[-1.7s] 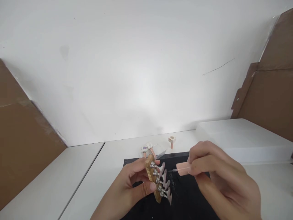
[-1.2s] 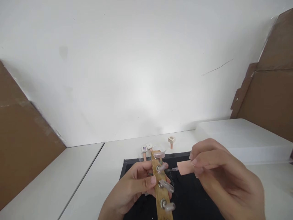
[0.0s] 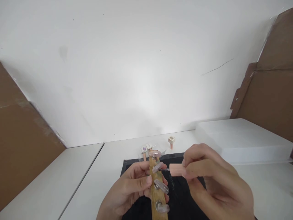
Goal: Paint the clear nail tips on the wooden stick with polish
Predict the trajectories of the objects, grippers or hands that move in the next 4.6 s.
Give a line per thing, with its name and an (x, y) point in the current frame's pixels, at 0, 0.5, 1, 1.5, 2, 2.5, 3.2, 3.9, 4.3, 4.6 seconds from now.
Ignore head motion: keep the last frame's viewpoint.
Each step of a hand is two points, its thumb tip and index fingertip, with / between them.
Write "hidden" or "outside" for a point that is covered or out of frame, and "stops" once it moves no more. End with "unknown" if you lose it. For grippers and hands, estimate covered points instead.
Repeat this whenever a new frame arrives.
wooden stick with nail tips: (158, 185) (153, 189) (157, 185) (156, 187) (155, 190) (154, 193) (148, 185) (150, 177) (150, 177) (146, 180)
pink-handled nail polish brush: (179, 170) (185, 162) (182, 171) (182, 167) (181, 165) (181, 164) (182, 172) (179, 179) (180, 178) (183, 180)
left hand: (156, 178)/(164, 172) (153, 183)/(161, 168) (159, 185)/(164, 173) (158, 192)/(164, 175) (157, 187)/(161, 169) (156, 190)/(160, 171) (145, 173)/(153, 164) (148, 166)/(156, 158) (147, 167)/(154, 158) (143, 171)/(151, 160)
right hand: (190, 171)/(188, 184) (190, 162)/(186, 167) (184, 169)/(188, 174) (184, 165)/(186, 177) (183, 164)/(184, 176) (184, 163)/(184, 173) (185, 167)/(185, 162) (180, 175)/(180, 175) (184, 170)/(182, 178) (183, 170)/(181, 167)

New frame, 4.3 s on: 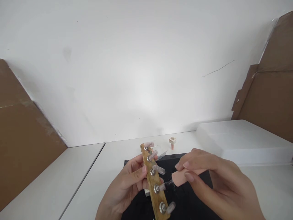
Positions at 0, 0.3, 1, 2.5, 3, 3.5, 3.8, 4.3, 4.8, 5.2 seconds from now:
wooden stick with nail tips: (153, 175) (149, 178) (151, 179) (150, 170) (148, 173) (149, 174) (150, 174) (150, 170) stops
pink-handled nail polish brush: (183, 177) (186, 178) (184, 177) (183, 187) (183, 180) (184, 177) (182, 179) (181, 185) stops
left hand: (151, 165)/(157, 157) (147, 169)/(154, 159) (148, 175)/(153, 158) (148, 161)/(154, 150) (146, 164)/(152, 154) (147, 165)/(153, 155) (148, 163)/(154, 154) (149, 160)/(154, 152) stops
right hand: (186, 169)/(185, 175) (186, 169)/(184, 166) (183, 167)/(181, 173) (182, 178)/(183, 183) (186, 174)/(181, 177) (185, 169)/(184, 175) (186, 169)/(183, 172) (190, 176)/(182, 183) (186, 181)/(184, 189) (190, 186)/(185, 190)

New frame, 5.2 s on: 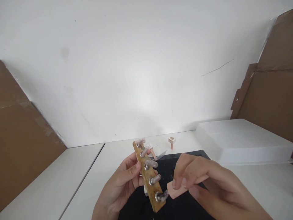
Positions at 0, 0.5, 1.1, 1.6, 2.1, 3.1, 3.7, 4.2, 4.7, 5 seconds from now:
wooden stick with nail tips: (147, 171) (146, 172) (146, 178) (147, 178) (146, 176) stops
pink-handled nail polish brush: (179, 187) (185, 189) (183, 189) (183, 190) (185, 192) (174, 177) (175, 181) (178, 184) (183, 189) (182, 187)
left hand: (145, 162)/(151, 153) (143, 163)/(148, 152) (143, 172)/(147, 156) (144, 173)/(149, 158) (144, 171)/(148, 155) (144, 170)/(149, 157) (143, 170)/(148, 157) (143, 171)/(148, 156) (145, 166)/(150, 154) (145, 162)/(152, 153)
right hand: (189, 190)/(183, 195) (186, 185)/(189, 192) (189, 176)/(183, 188) (185, 175)/(181, 186) (178, 180)/(184, 192) (168, 161)/(169, 167) (168, 164)/(168, 170) (172, 172)/(176, 178) (182, 176)/(186, 186) (182, 180)/(187, 190)

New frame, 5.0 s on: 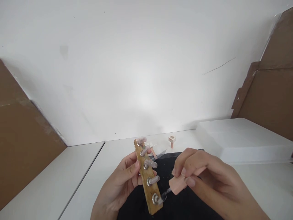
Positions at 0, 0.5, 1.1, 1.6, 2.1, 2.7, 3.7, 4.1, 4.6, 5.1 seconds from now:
right hand: (181, 176)/(185, 186) (183, 175)/(183, 181) (187, 177)/(185, 184) (187, 179)/(189, 191) (188, 183)/(188, 193) (187, 185)/(190, 199) (186, 184)/(191, 200) (194, 181)/(193, 195) (195, 179)/(193, 195) (190, 180)/(187, 200)

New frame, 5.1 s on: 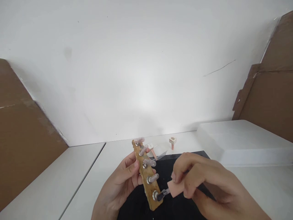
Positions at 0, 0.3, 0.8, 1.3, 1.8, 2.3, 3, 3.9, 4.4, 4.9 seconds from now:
pink-handled nail polish brush: (177, 187) (181, 183) (179, 183) (180, 177) (175, 185) (176, 187) (177, 192) (174, 194) (178, 188) (182, 183)
left hand: (142, 159)/(149, 151) (139, 162)/(145, 154) (144, 155)/(149, 149) (140, 160)/(147, 152) (142, 159)/(148, 151) (140, 159)/(146, 150) (140, 161)/(145, 151) (140, 158)/(145, 148) (140, 158)/(145, 146) (139, 161)/(143, 149)
right hand: (191, 186)/(188, 207) (196, 181)/(191, 198) (196, 189)/(194, 210) (196, 181)/(193, 198) (185, 183)/(183, 196) (192, 188)/(184, 205) (190, 200)/outside (188, 216)/outside unknown

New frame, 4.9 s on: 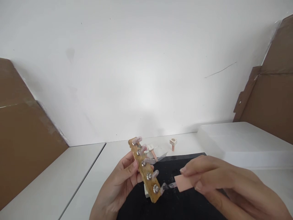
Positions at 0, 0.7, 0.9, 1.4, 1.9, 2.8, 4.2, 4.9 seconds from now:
pink-handled nail polish brush: (185, 182) (185, 179) (182, 183) (181, 182) (183, 176) (183, 177) (180, 185) (185, 170)
right hand: (196, 181)/(192, 191) (196, 177)/(187, 187) (197, 180)/(181, 192) (197, 179)/(183, 192) (195, 175)/(182, 185) (198, 176)/(183, 187) (197, 186)/(184, 199) (197, 169)/(185, 177)

